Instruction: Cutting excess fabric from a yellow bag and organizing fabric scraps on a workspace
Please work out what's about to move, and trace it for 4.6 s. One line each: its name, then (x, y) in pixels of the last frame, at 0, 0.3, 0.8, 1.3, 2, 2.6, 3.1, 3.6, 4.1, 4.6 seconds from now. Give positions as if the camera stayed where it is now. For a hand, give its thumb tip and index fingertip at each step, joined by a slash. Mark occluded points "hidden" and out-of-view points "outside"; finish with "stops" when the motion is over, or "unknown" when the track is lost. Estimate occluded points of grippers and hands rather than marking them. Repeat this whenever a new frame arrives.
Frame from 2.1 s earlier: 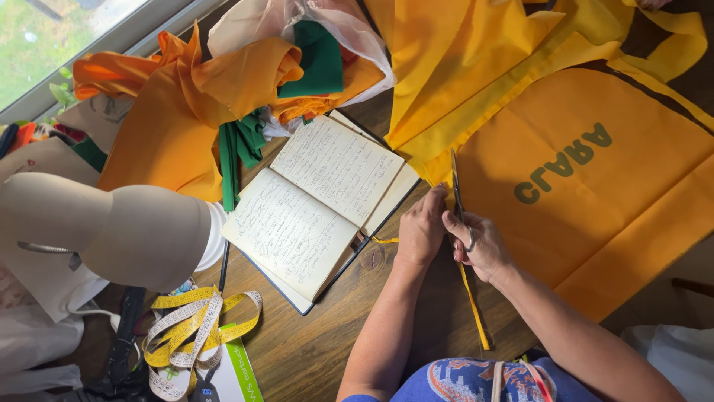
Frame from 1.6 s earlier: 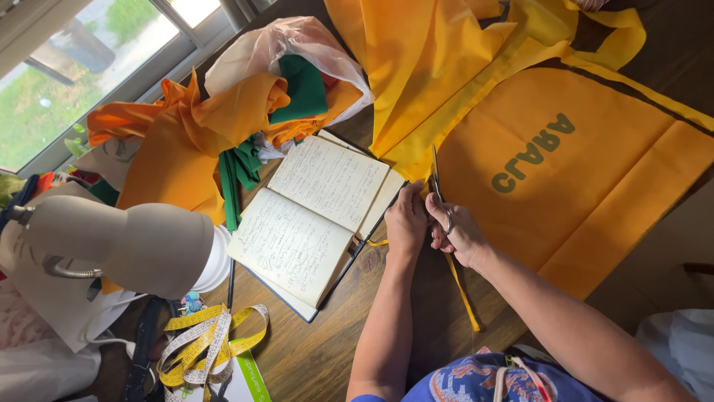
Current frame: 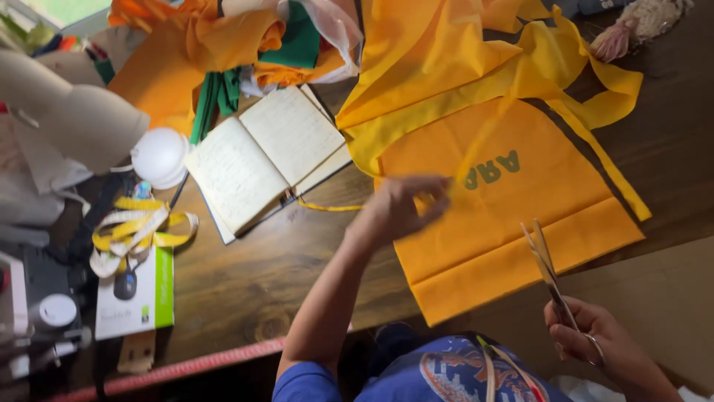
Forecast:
metal scissors: (551, 284) (614, 283) (529, 272) (481, 216) (449, 190) (437, 147) (404, 142) (406, 149) (389, 157) (379, 157)
long thin yellow fabric offcut: (474, 151) (525, 283) (523, 352) outside (440, 268) (425, 238) (393, 228) (400, 232) (412, 239) (406, 243)
left hand: (442, 203)/(440, 200) (480, 390)/outside unknown
right hand: (547, 330)/(552, 330) (600, 327)/(594, 313) (560, 356)/(543, 346) (504, 231)/(508, 236) (463, 190)/(467, 206) (453, 141)/(458, 159) (418, 150)/(421, 154) (428, 162)/(432, 149) (408, 168)/(415, 160) (393, 168)/(405, 163)

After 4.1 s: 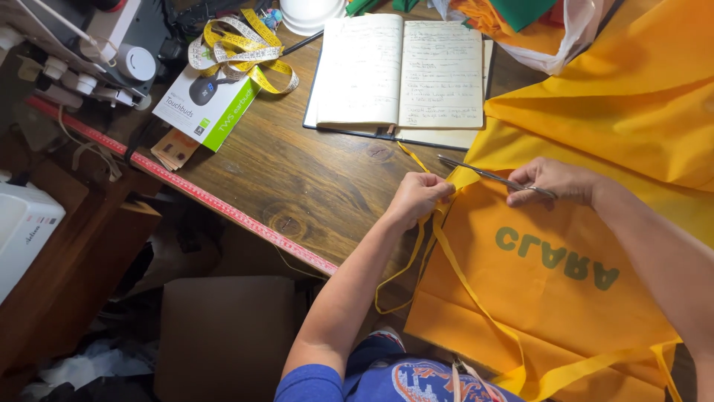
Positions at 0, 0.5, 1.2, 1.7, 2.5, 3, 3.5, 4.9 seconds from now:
metal scissors: (500, 180) (491, 173) hidden hidden outside outside outside outside
long thin yellow fabric offcut: (457, 268) (448, 273) outside outside outside stops
left hand: (453, 186)/(450, 196) (437, 192)/(435, 203) outside outside (701, 274)/(692, 293) (705, 274)/(701, 282) (713, 280)/(708, 290) (686, 350)/(636, 282)
right hand: (507, 204)/(519, 203) (494, 194)/(508, 198) outside outside outside outside outside outside

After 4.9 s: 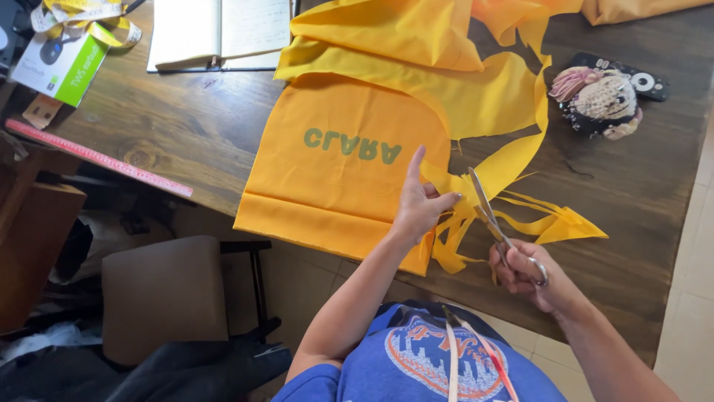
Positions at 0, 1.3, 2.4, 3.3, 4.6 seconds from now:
metal scissors: (493, 223) (487, 209) (449, 212) (590, 252) (584, 182)
long thin yellow fabric offcut: (535, 223) (535, 223) (535, 223) (535, 223) (490, 226)
wide yellow fabric scrap strip: (504, 165) (497, 165) (494, 165) (501, 161) (473, 262)
small yellow fabric rectangle: hidden hidden (416, 181) (361, 168) (361, 168)
left hand: (453, 199)/(420, 154) (465, 207)/(431, 153) (429, 190)/(415, 165) (492, 232)/(474, 159) (519, 195)/(497, 197)
right hand: (504, 249)/(491, 260) (503, 239)/(490, 246) (459, 232)/(426, 239) (556, 281)/(573, 288) (568, 221)/(583, 210)

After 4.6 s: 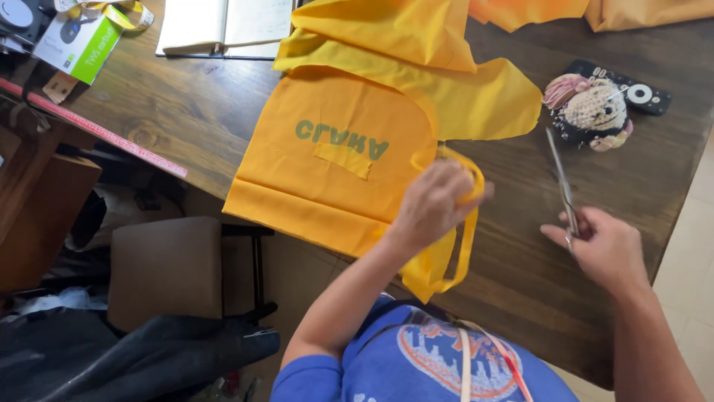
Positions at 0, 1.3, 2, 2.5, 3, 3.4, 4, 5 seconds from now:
metal scissors: (566, 192) (601, 280) (576, 242) (572, 174) hidden hidden hidden hidden
orange fabric panel printed CLARA: (332, 159) (332, 159) (332, 159) (332, 159) (332, 159) (346, 167) hidden (388, 185)
long thin yellow fabric offcut: (457, 229) (466, 314) (460, 283) (460, 283) (460, 283) hidden hidden hidden
small yellow fabric rectangle: (343, 159) (343, 159) (343, 159) (343, 159) (339, 183) hidden hidden (460, 182)
loose yellow thread: hidden hidden hidden hidden hidden hidden (251, 108) (142, 175)
left hand: (481, 199)/(458, 200) (512, 313)/(515, 305) (404, 309)/(397, 301) (289, 250)/(280, 229) (306, 205)/(289, 160) (294, 174)/(287, 172) (256, 124)/(257, 99) (69, 178)/(68, 182)
right hand: (547, 230)/(565, 221) (568, 297)/(586, 295) (570, 274)/(580, 260) (559, 238)/(561, 215) (363, 189)/(366, 186) (451, 197)/(464, 194) unknown

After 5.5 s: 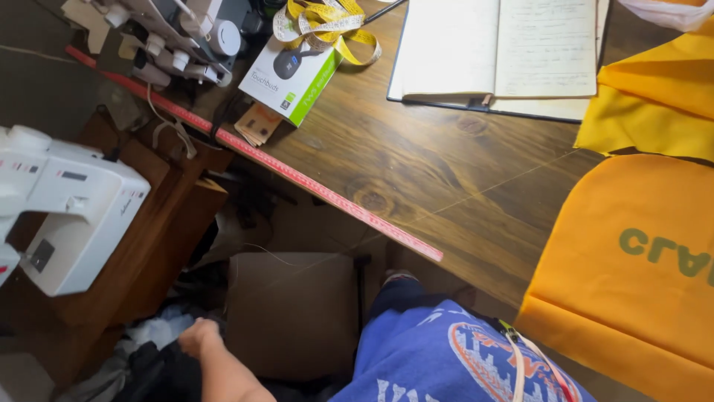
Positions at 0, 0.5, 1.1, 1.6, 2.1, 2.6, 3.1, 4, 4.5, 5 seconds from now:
orange fabric panel printed CLARA: (636, 268) (636, 268) (636, 268) (636, 268) (636, 268) (636, 268) (647, 268) (656, 256) (672, 249) (648, 260)
small yellow fabric rectangle: (628, 203) (457, 108) (359, 86) stops
loose yellow thread: (301, 268) (321, 229) (334, 239) (361, 216) hidden hidden hidden hidden hidden hidden
left hand: (199, 317)/(194, 333) (262, 236)/(264, 230) (284, 232)/(294, 227) (357, 205)/(361, 201) (286, 307)/(284, 291) (509, 338)/(544, 316) (526, 313)/(535, 310) (554, 277)/(557, 275) (589, 268)/(594, 262) (576, 251)/(632, 214)

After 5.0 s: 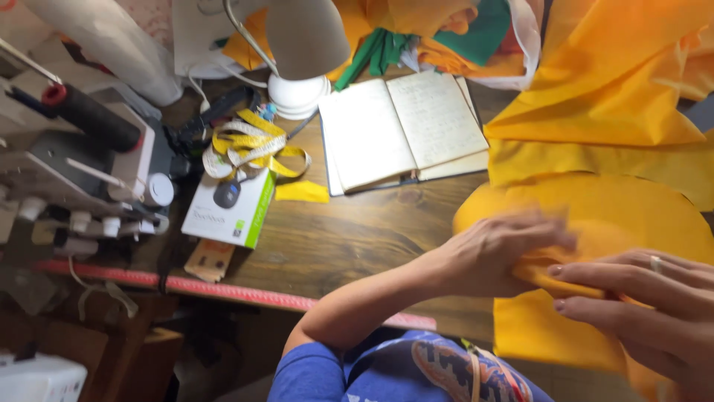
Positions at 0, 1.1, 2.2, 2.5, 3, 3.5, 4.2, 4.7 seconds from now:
orange fabric panel printed CLARA: (597, 268) outside outside stops
green fabric piece: (482, 33) (482, 33) outside outside (468, 35) (476, 35) outside outside
left hand: (551, 288)/(576, 246) (387, 172)/(387, 170) (386, 180)/(386, 178) (388, 176)/(389, 174) stops
right hand: (625, 340)/(566, 294) outside outside (479, 3)/(483, 23) (330, 83)/(326, 75) (453, 70)/(465, 43) outside outside

